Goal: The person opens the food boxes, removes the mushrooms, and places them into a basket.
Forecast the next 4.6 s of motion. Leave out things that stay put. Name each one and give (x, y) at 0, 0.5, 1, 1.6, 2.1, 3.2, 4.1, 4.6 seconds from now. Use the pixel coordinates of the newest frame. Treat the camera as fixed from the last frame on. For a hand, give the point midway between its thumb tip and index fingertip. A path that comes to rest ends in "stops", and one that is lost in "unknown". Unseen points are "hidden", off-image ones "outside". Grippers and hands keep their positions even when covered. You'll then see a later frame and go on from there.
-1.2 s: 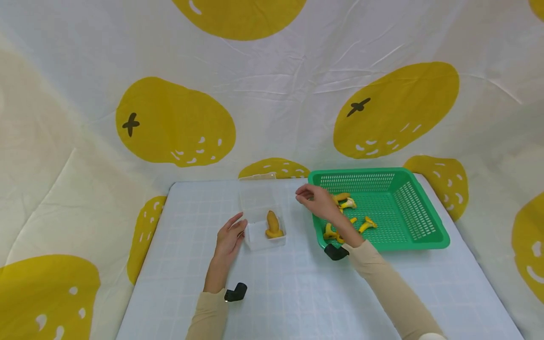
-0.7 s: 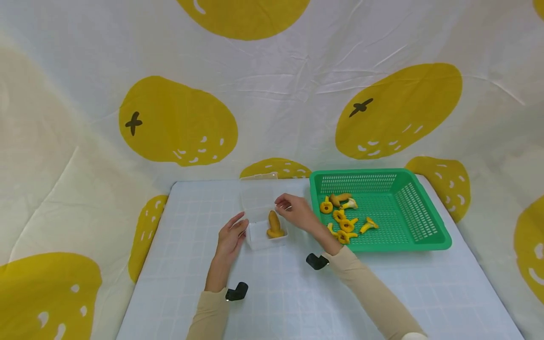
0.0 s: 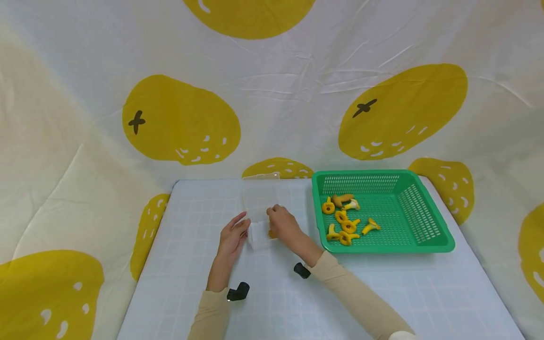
large brown mushroom: (273, 229) (271, 230) (272, 227) (282, 218) (301, 207) (354, 205) (363, 214) (365, 221)
right hand: (269, 220) (266, 222) (264, 222) (284, 206) (307, 195) (364, 196) (368, 205) (367, 211)

